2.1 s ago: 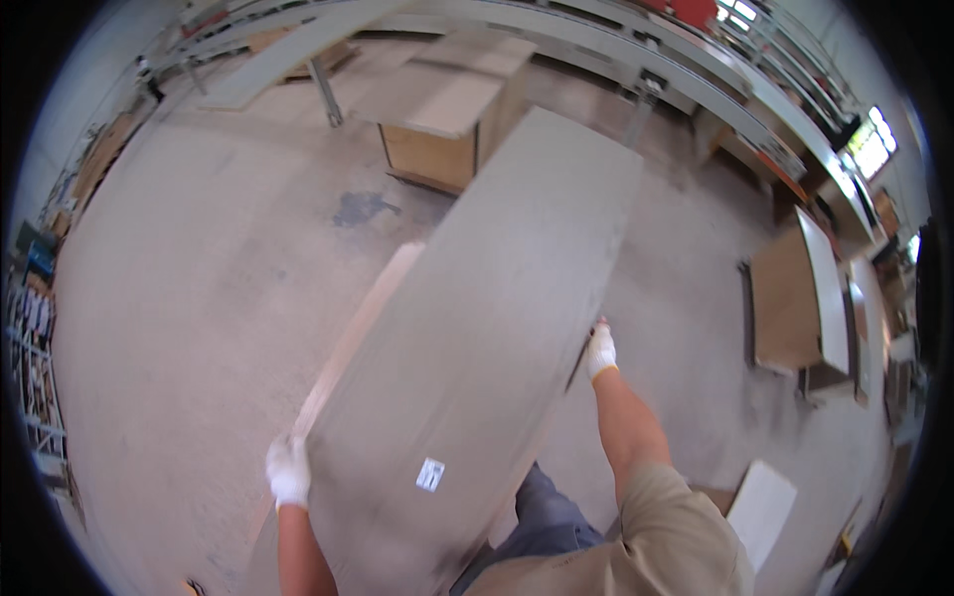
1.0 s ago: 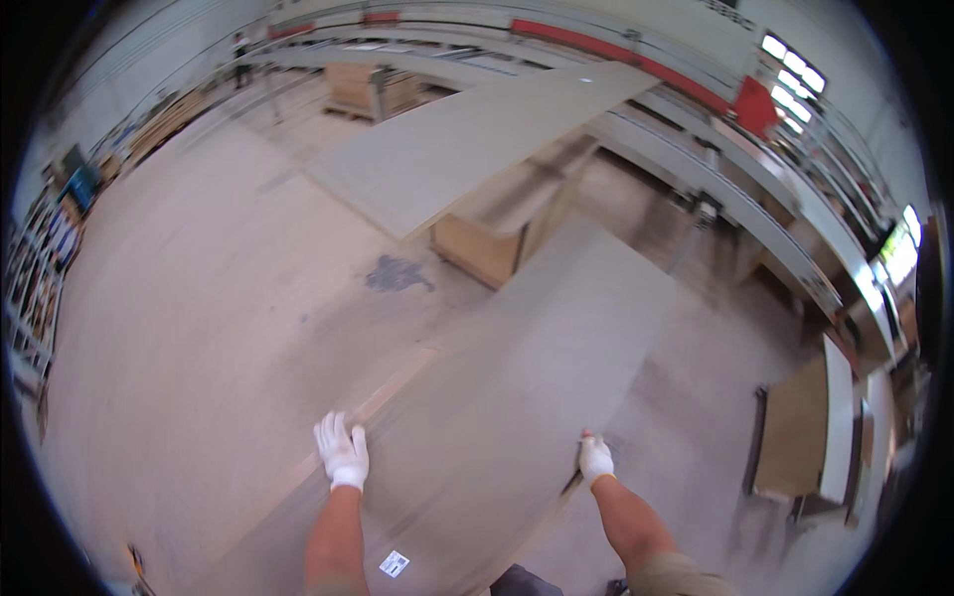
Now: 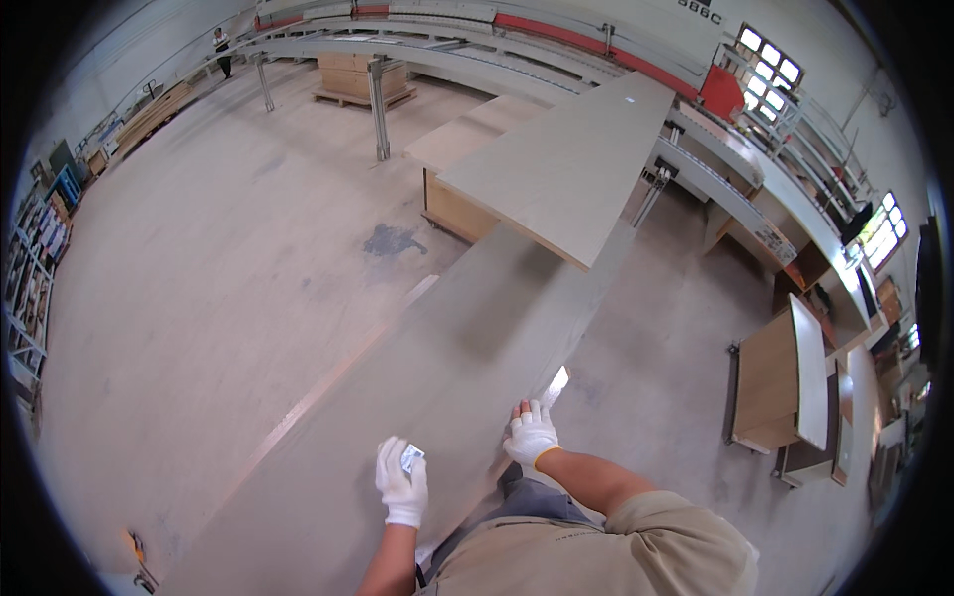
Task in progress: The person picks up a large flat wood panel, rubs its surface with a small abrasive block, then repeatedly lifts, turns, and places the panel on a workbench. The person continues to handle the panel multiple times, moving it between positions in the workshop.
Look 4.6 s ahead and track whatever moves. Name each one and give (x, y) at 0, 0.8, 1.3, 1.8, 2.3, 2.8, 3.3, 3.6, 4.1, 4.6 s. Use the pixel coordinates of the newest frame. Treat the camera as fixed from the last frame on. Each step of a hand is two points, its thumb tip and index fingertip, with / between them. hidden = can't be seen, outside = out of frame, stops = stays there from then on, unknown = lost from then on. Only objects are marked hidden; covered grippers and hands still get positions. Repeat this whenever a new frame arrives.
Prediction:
long grey wood panel: (574, 161) (653, 223) (697, 254) (689, 263) (590, 303) (389, 430) (374, 452) (397, 432) (471, 385) (491, 376)
small abrasive block: hidden hidden (583, 495) (628, 488) (643, 367) hidden hidden hidden hidden hidden
left hand: (417, 461)/(400, 443) (641, 311)/(637, 314) (699, 353)/(689, 357) (669, 349)/(663, 346) (480, 432)/(474, 401) (269, 548)/(274, 552) (297, 517)/(290, 524) (353, 405)/(335, 401) (416, 306)/(418, 325) (409, 321)/(409, 346)
right hand: (510, 436)/(520, 411) (570, 480)/(568, 473) (584, 497)/(576, 495) (629, 490)/(625, 489) (654, 352)/(636, 353) (534, 424)/(516, 410) (495, 478)/(495, 466) (514, 446)/(508, 449) (671, 266)/(657, 264) (661, 264)/(646, 267)

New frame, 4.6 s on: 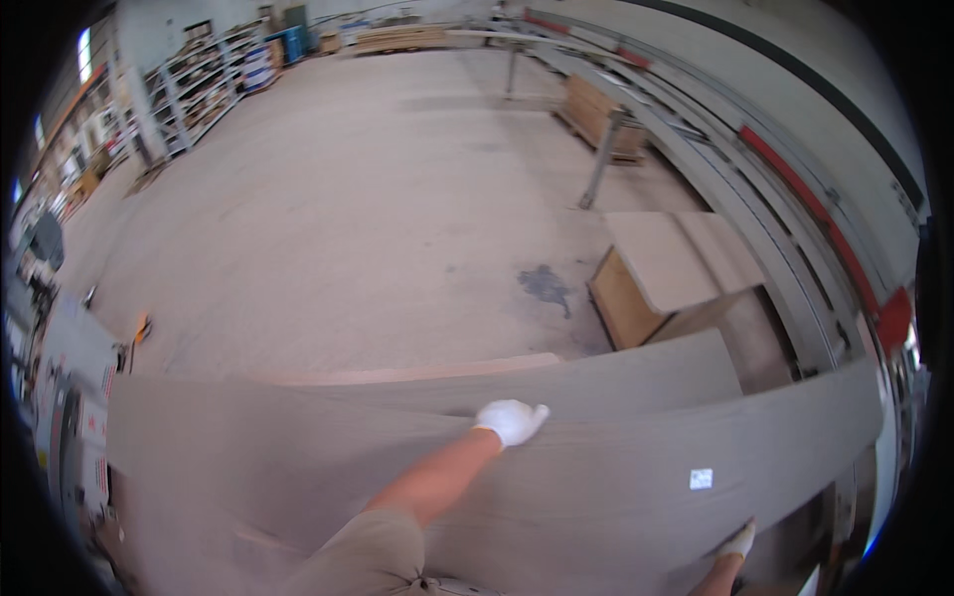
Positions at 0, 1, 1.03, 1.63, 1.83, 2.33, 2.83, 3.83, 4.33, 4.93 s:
long grey wood panel: (552, 492) (445, 520) (442, 519) (426, 500) (423, 490) (354, 473) (144, 466) (160, 458) (440, 464) (524, 438)
small abrasive block: hidden hidden hidden hidden hidden hidden (458, 518) (316, 400) (403, 463) (525, 525)
left hand: (541, 409)/(520, 423) (216, 380)/(210, 395) (212, 382)/(206, 397) (203, 387)/(200, 402) (206, 389)/(200, 398) (222, 404)/(228, 403) (240, 452)/(225, 434) (219, 541)/(228, 533) (207, 485)/(194, 481) (463, 385)/(447, 378)
right hand: (750, 514)/(738, 505) (500, 551)/(495, 551) (497, 549)/(492, 550) (468, 549)/(467, 550) (454, 547)/(454, 553) (467, 570)/(471, 567) (455, 523)/(472, 498) (314, 399)/(323, 391) (386, 451)/(394, 425) (534, 527)/(570, 518)

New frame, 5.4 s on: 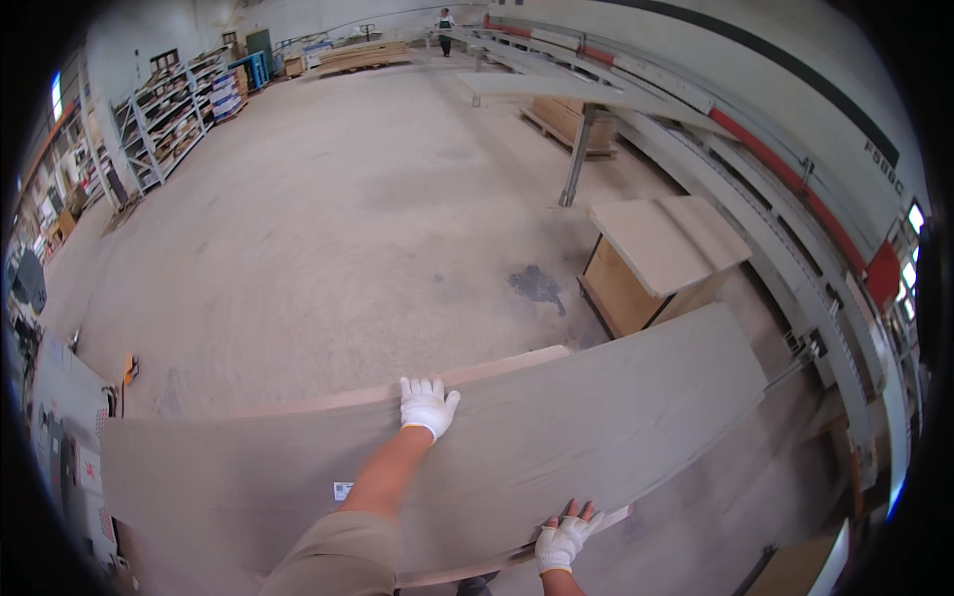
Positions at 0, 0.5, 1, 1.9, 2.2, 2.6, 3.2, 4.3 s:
long grey wood panel: (447, 469) (585, 443) stops
long grey wood panel: (596, 95) (596, 95) (596, 95) (596, 95) (596, 95) (596, 95) (596, 95) (806, 392)
small abrasive block: (547, 524) (564, 500) (571, 489) hidden hidden hidden hidden hidden
left hand: (454, 395)/(435, 380) (430, 491)/(411, 467) (432, 499)/(413, 476) (432, 507)/(424, 479) (424, 501)/(419, 471) (420, 485)/(411, 451) (421, 470)/(407, 450) (738, 410)/(739, 418)
right hand: (551, 523)/(574, 505) (560, 508)/(576, 491) (568, 499)/(578, 483) (537, 538)/(547, 527) (535, 529)/(547, 509) (524, 523)/(539, 500) (561, 558)/(561, 553) (613, 575)/(607, 574)

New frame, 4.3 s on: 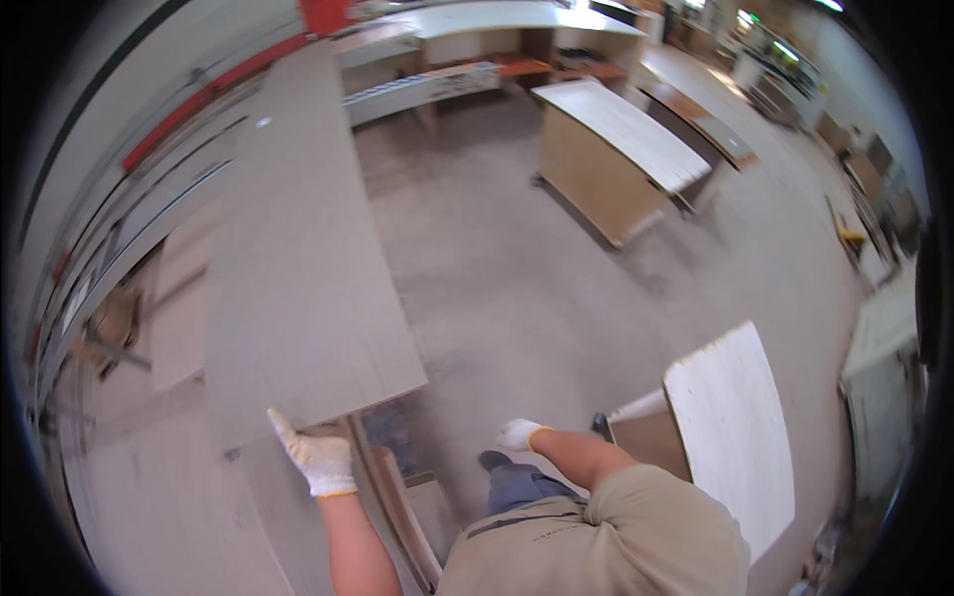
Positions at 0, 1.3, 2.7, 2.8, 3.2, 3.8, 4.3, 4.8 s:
long grey wood panel: (298, 246) (363, 263) (350, 477) (348, 461) (329, 411) (347, 411) (346, 434) (343, 514)
left hand: (270, 412)/(288, 390) (304, 432)/(309, 416) outside outside (290, 526)/(280, 534) (263, 465)/(271, 475) (257, 486)/(282, 502) outside
right hand: (497, 443)/(500, 439) (463, 325)/(464, 317) (475, 561)/(472, 561) (474, 565)/(472, 564) (464, 464)/(456, 466) (412, 196)/(403, 210) (405, 214)/(400, 226) (403, 390)/(392, 399)

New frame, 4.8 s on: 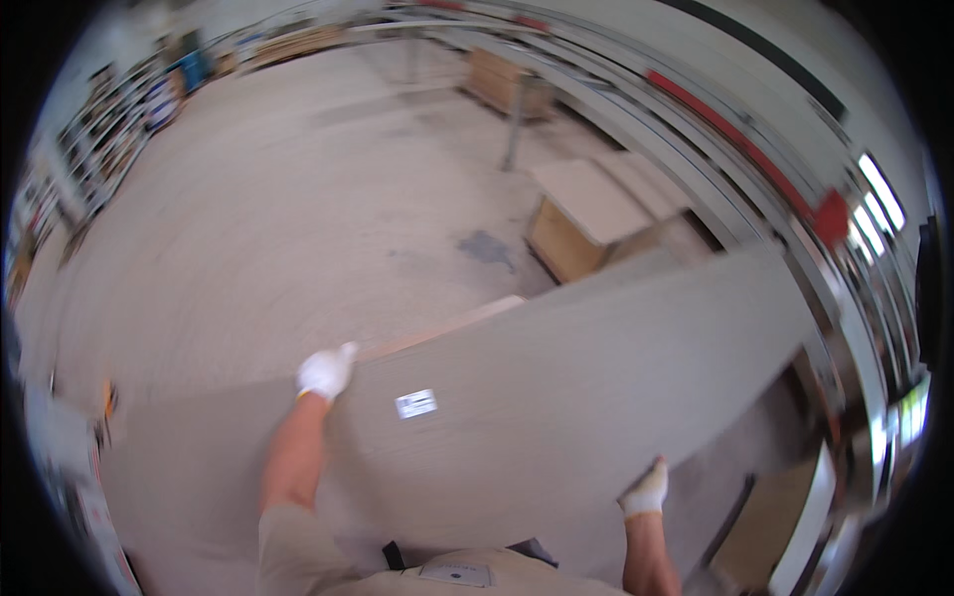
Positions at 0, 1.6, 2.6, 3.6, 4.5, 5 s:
long grey wood panel: (522, 417) (412, 448) (349, 452) (373, 438) stops
left hand: (349, 346)/(334, 369) (270, 415)/(266, 406) (281, 434)/(265, 422) (278, 436)/(261, 422) (270, 438)/(255, 422) (297, 432)/(288, 418)
right hand: (658, 454)/(637, 443) (523, 511)/(536, 505) (483, 430)/(494, 405) (475, 432)/(488, 406) (465, 433)/(475, 409) (446, 426)/(454, 407)

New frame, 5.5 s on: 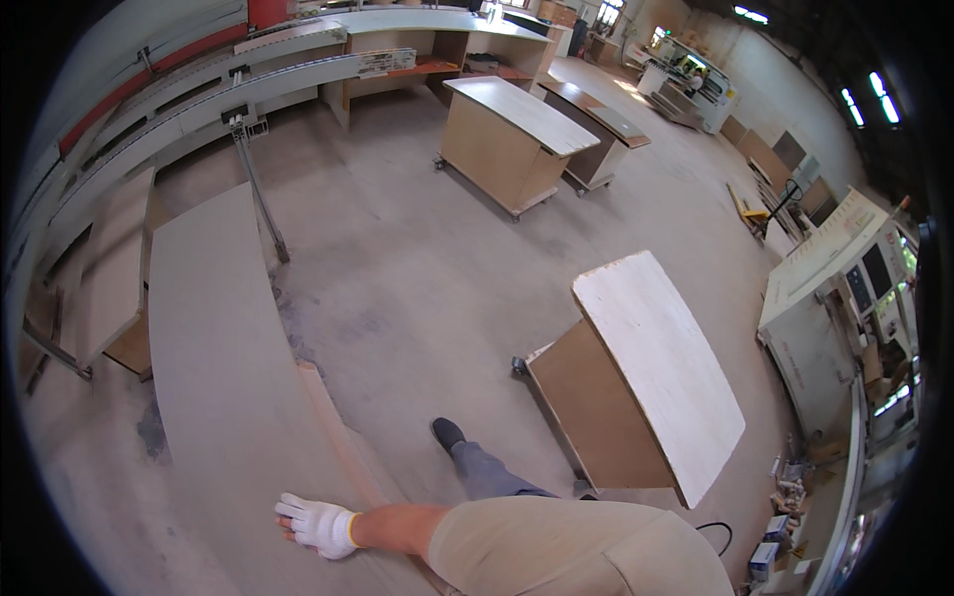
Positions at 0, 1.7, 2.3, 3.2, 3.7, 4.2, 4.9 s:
long grey wood panel: hidden hidden hidden (166, 171) (216, 155) (193, 178) outside
left hand: outside outside outside (205, 300)/(221, 289) (231, 291)/(246, 284) (224, 273)/(238, 285) outside
right hand: (313, 548)/(291, 534) (290, 501)/(264, 495) (273, 511)/(273, 510) (481, 410)/(480, 404) (431, 236)/(412, 251) (344, 185)/(343, 192) (265, 311)/(255, 327)

